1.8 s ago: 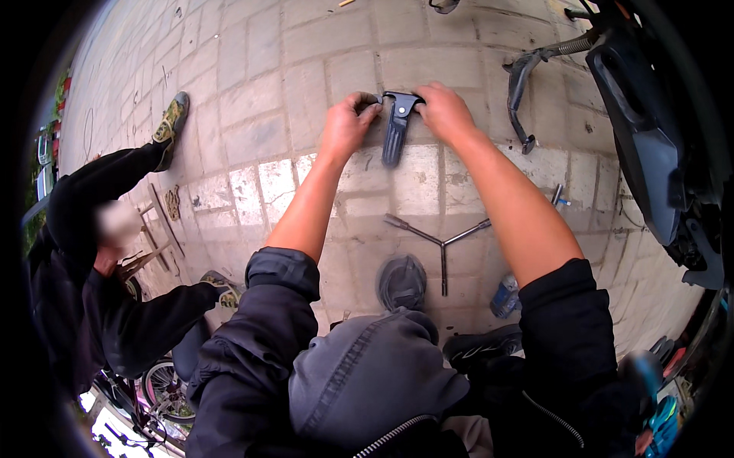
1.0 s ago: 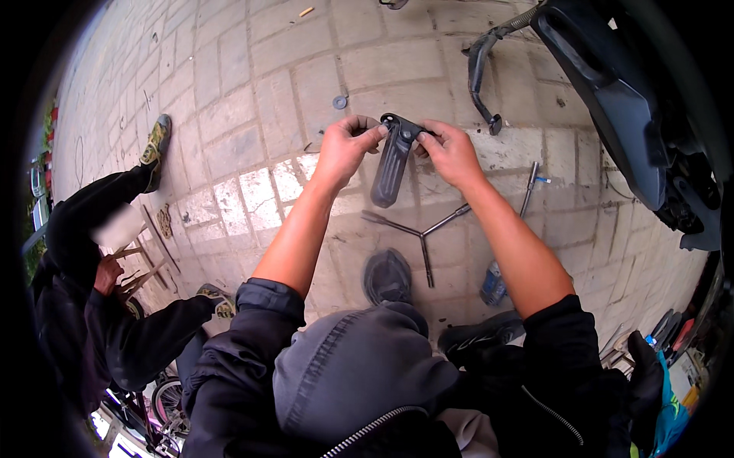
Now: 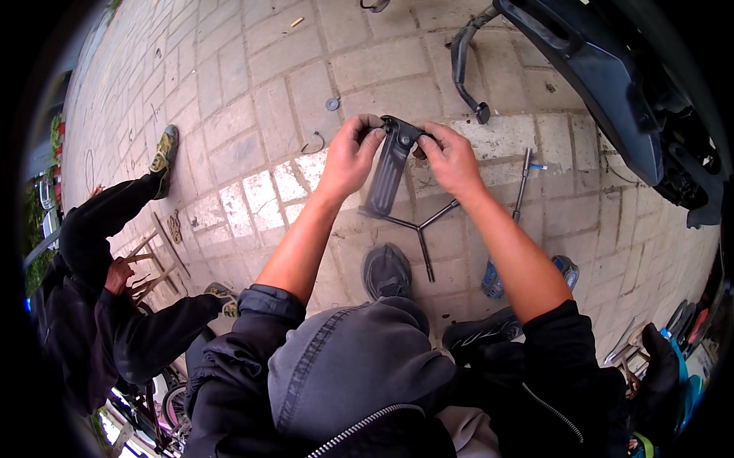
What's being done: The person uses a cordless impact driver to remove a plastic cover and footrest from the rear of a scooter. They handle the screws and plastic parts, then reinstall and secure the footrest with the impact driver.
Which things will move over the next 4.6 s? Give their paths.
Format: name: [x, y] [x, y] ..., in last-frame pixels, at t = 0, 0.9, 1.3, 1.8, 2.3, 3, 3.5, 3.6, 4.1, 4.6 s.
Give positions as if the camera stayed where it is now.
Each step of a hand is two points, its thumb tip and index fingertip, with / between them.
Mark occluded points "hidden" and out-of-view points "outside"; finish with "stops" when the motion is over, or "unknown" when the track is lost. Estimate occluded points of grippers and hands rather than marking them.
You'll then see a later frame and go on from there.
black ribbed footrest with bracket: [389, 165] [384, 167] [401, 184] [406, 211] [420, 232] [435, 240] [433, 243] [433, 241] [434, 240] [441, 236]
small round metal washer: [333, 103] [333, 103] [333, 103] [370, 120] [414, 162] [431, 161] [437, 173] [439, 179] hidden hidden
left hand: [382, 133]/[379, 126] [378, 128]/[368, 126] [330, 113]/[316, 107] [368, 121]/[369, 119] [401, 159]/[413, 151] [415, 158]/[419, 139] [419, 171]/[429, 152] [419, 177]/[432, 157] [427, 195]/[431, 172] [416, 199]/[411, 176]
right hand: [421, 139]/[417, 129] [418, 137]/[411, 128] [428, 161]/[423, 152] [434, 181]/[430, 168] [447, 200]/[443, 188] [465, 209]/[461, 194] [465, 208]/[460, 194] [465, 208]/[459, 193] [464, 207]/[459, 192] [475, 214]/[475, 197]

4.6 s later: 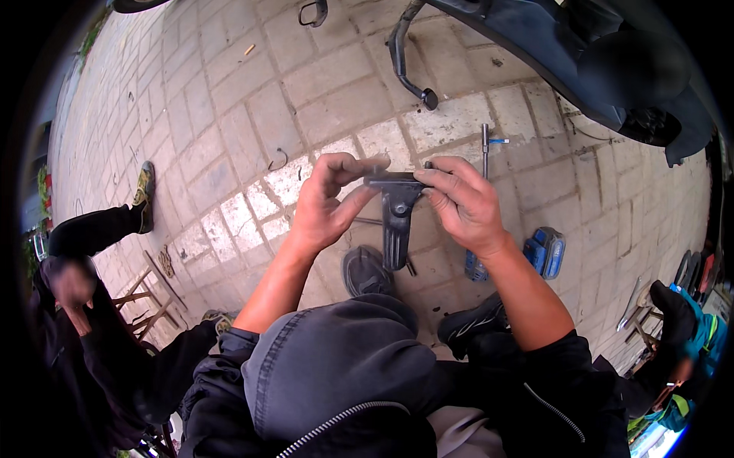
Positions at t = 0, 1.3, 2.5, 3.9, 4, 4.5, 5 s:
black ribbed footrest with bracket: [397, 220] [369, 141] [387, 103] [423, 57] [420, 51] [424, 45] [419, 43]
blue cordless impact driver: [516, 259] [496, 253] [446, 273] [401, 238] [398, 234] [396, 219] [368, 212]
left hand: [368, 189]/[357, 168] [362, 100]/[363, 91] [371, 52]/[376, 41] [416, 4]/outside outside outside outside
right hand: [429, 193]/[421, 174] [504, 266]/[501, 237] [458, 300]/[458, 249] [403, 265]/[417, 210] [400, 259]/[415, 203] [398, 248]/[415, 192] [368, 243]/[394, 191]

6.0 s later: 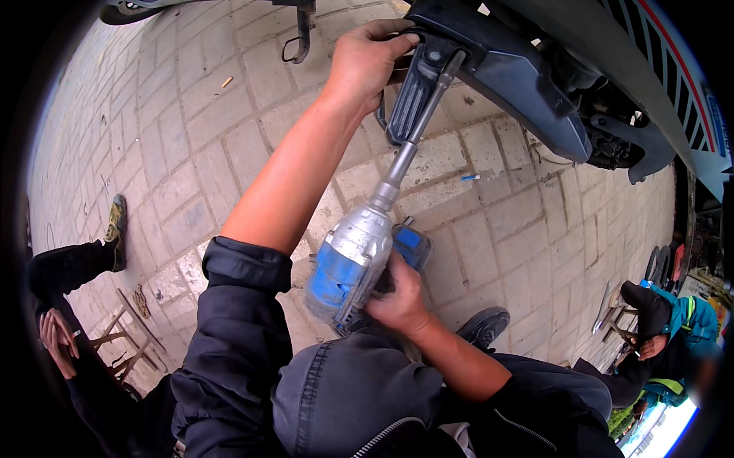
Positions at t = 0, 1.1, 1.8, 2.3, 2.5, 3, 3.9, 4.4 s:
black ribbed footrest with bracket: [415, 93] [434, 98] [430, 87] stops
blue cordless impact driver: [358, 263] [363, 270] [348, 247] [347, 241] [347, 245] [344, 240] [293, 234] [284, 230]
left hand: [416, 37]/[412, 29] [385, 33]/[404, 28] [389, 34]/[399, 31] [399, 38]/[396, 25] [399, 40]/[396, 29] [411, 58]/[400, 33] [314, 287]/[255, 192] [287, 261]/[244, 193]
right hand: [351, 293]/[372, 239] [371, 290]/[375, 248] [352, 272]/[363, 222] [353, 264]/[363, 217] [350, 263]/[361, 217] [346, 263]/[360, 218] [288, 270]/[312, 216] [282, 265]/[305, 214]

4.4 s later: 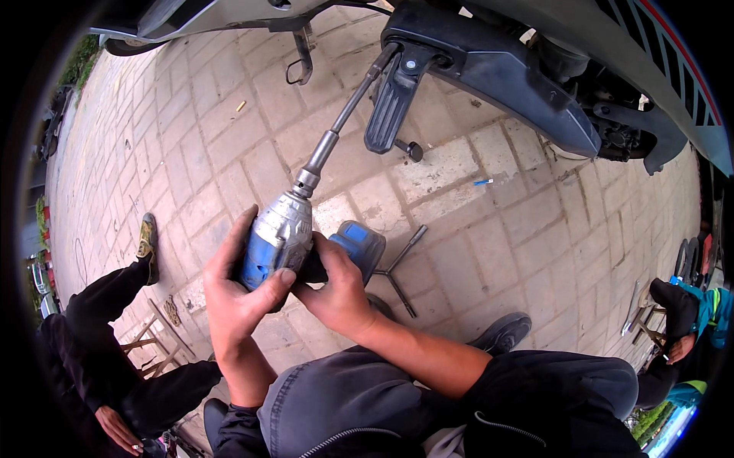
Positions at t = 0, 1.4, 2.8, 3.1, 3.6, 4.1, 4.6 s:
blue cordless impact driver: [291, 245] [304, 253] [300, 245] [300, 245] [300, 240] [297, 238] [336, 292]
left hand: [288, 274]/[254, 214] [303, 290]/[260, 228] [293, 280]/[260, 214] [290, 277]/[260, 212] [286, 276]/[262, 206] [285, 276]/[263, 205] [332, 323]/[304, 269]
right hand: [295, 276]/[312, 229] [310, 282]/[321, 233] [307, 279]/[322, 226] [306, 282]/[320, 232] [300, 282]/[321, 225] [298, 284]/[322, 223] [345, 320]/[355, 276]

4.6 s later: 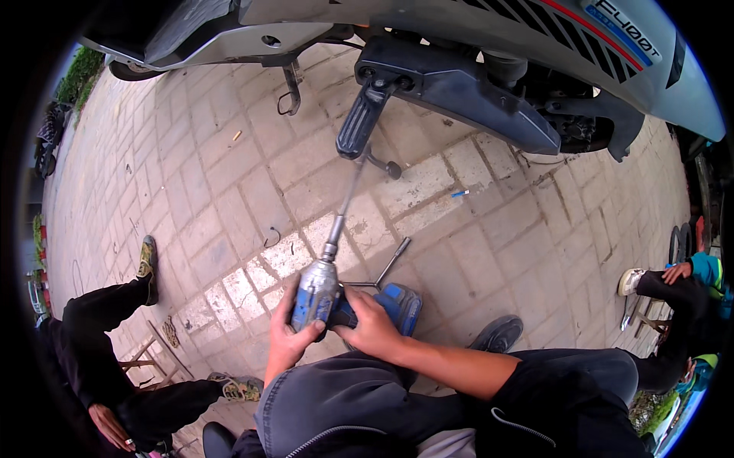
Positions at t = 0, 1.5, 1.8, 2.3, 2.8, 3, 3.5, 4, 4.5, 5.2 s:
blue cordless impact driver: [327, 298] [364, 263] [360, 258] [357, 268] [361, 302] [417, 298] [616, 297] [711, 276] hidden hidden
Y-shaped socket wrench: [377, 284] [377, 284] [377, 284] [377, 284] [377, 284] [377, 284] [378, 291] [320, 213] outside hidden
left hand: [323, 323]/[297, 277] [347, 298]/[306, 244] [342, 290]/[306, 235] [340, 291]/[306, 235] [282, 292]/[306, 255] [323, 267]/[321, 257] [356, 292]/[356, 282] [289, 219]/[283, 213] [438, 448]/[382, 417] unknown
right hand: [336, 326]/[344, 283] [353, 299]/[359, 251] [351, 299]/[359, 251] [350, 301]/[360, 254] [355, 327]/[366, 270] [424, 347]/[420, 297] [618, 317]/[624, 281] [551, 275]/[545, 266] [644, 367]/[645, 340] unknown

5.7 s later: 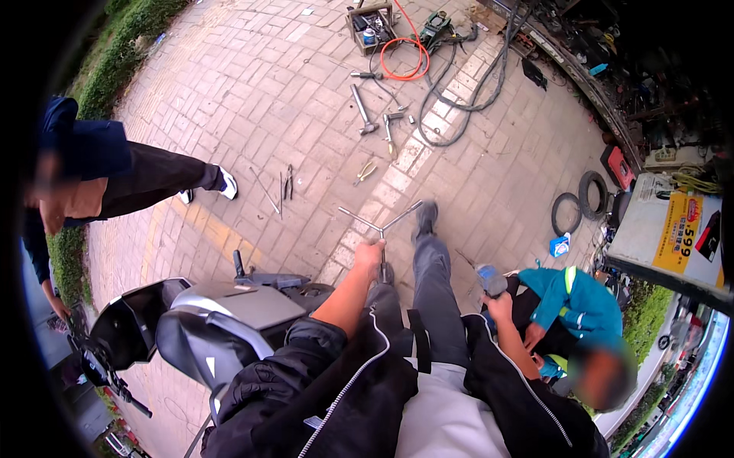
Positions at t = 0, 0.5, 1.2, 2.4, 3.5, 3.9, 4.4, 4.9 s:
blue cordless impact driver: [492, 283] [473, 147] [408, 112] [378, 138] [378, 138] [378, 138] hidden hidden
Y-shaped socket wrench: [382, 230] [401, 131] hidden hidden hidden hidden hidden hidden
thin metal rods: [271, 195] [271, 195] [271, 195] [268, 193] [301, 181] [353, 124] hidden hidden
dark metal pliers: [288, 182] [288, 182] [288, 182] [288, 182] [312, 178] [362, 125] hidden hidden
small bent metal piece: hidden hidden hidden [260, 217] [260, 217] [260, 217] [257, 218] [271, 203]
left hand: [386, 240]/[383, 241] [391, 159]/[382, 166] [394, 192]/[397, 198] [274, 189]/[280, 188] [304, 172]/[309, 173] [301, 170]/[306, 169] [282, 191]/[288, 189] [279, 195]/[286, 193]
right hand: [484, 296]/[493, 290] [471, 171]/[479, 171] [419, 105]/[422, 106] [271, 185]/[269, 189] [314, 168]/[309, 169] [364, 121]/[358, 116] [263, 214]/[264, 215] [279, 202]/[277, 198]

